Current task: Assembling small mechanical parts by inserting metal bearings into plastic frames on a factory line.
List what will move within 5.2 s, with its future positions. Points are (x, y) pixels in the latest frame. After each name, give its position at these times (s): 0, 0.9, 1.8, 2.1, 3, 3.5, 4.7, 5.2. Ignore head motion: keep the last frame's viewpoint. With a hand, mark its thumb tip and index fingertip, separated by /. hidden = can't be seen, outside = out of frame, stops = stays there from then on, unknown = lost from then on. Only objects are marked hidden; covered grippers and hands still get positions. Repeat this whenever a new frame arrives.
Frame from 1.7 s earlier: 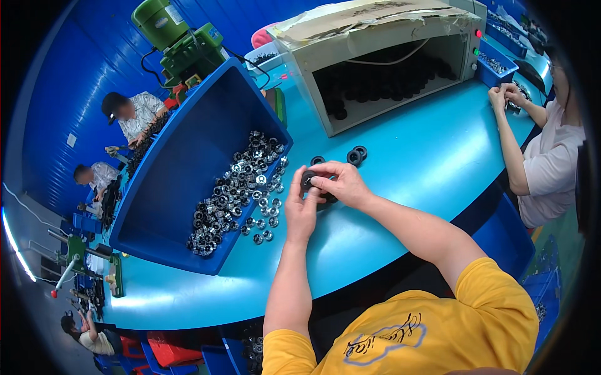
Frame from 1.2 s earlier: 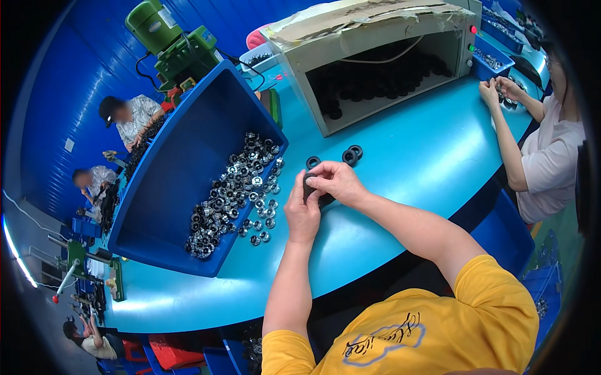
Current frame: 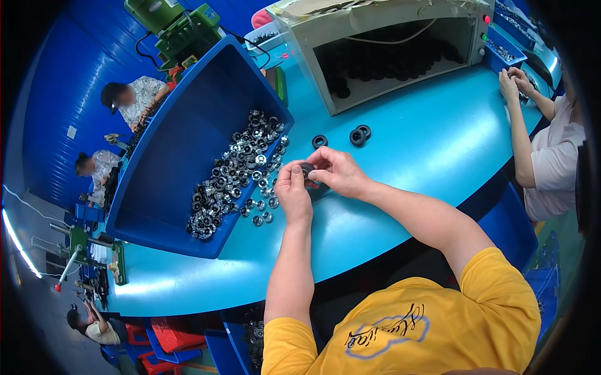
black rubber wheel with metal hub: (307, 172) (310, 163) (311, 164) (313, 164) (311, 162) (235, 231) (233, 257) (233, 257)
black rubber tire: hidden hidden hidden hidden hidden (326, 167) (306, 169) (308, 172)
left hand: (296, 166)/(303, 164) (322, 172)/(309, 153) (313, 167)/(306, 152) (319, 170)/(308, 153) (317, 169)/(307, 150) (243, 233)/(231, 222) (303, 176)/(306, 173) (306, 178)/(308, 176)
right hand: (312, 176)/(310, 166) (317, 157)/(310, 156) (315, 160)/(313, 155) (317, 156)/(312, 154) (317, 156)/(311, 156) (333, 150)/(333, 147) (311, 176)/(312, 175) (313, 179)/(316, 178)

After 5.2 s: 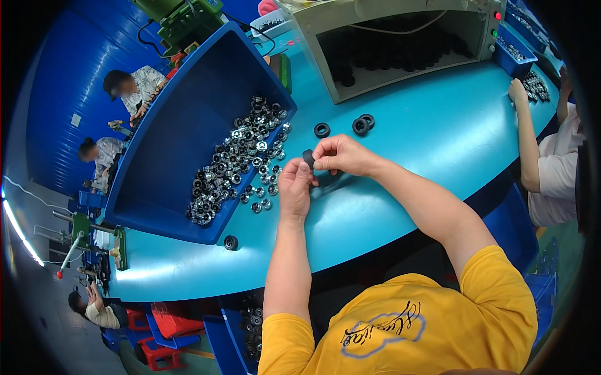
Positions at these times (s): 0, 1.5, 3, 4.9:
left hand: (307, 165)/(309, 164) (287, 156)/(299, 150) (295, 159)/(300, 152) (312, 164)/(307, 151)
right hand: (313, 166)/(317, 165) (312, 155)/(308, 150) (309, 170)/(305, 161) (312, 154)/(308, 158)

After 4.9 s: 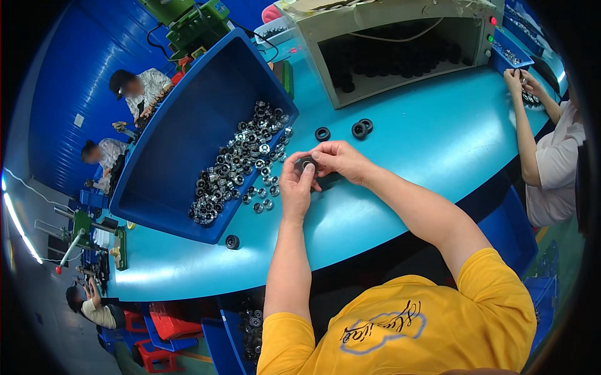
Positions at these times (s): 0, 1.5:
black rubber tire: (306, 166) (288, 166)
shiny metal hub: (308, 166) (289, 166)
left hand: (312, 166)/(307, 154) (291, 166)/(284, 154)

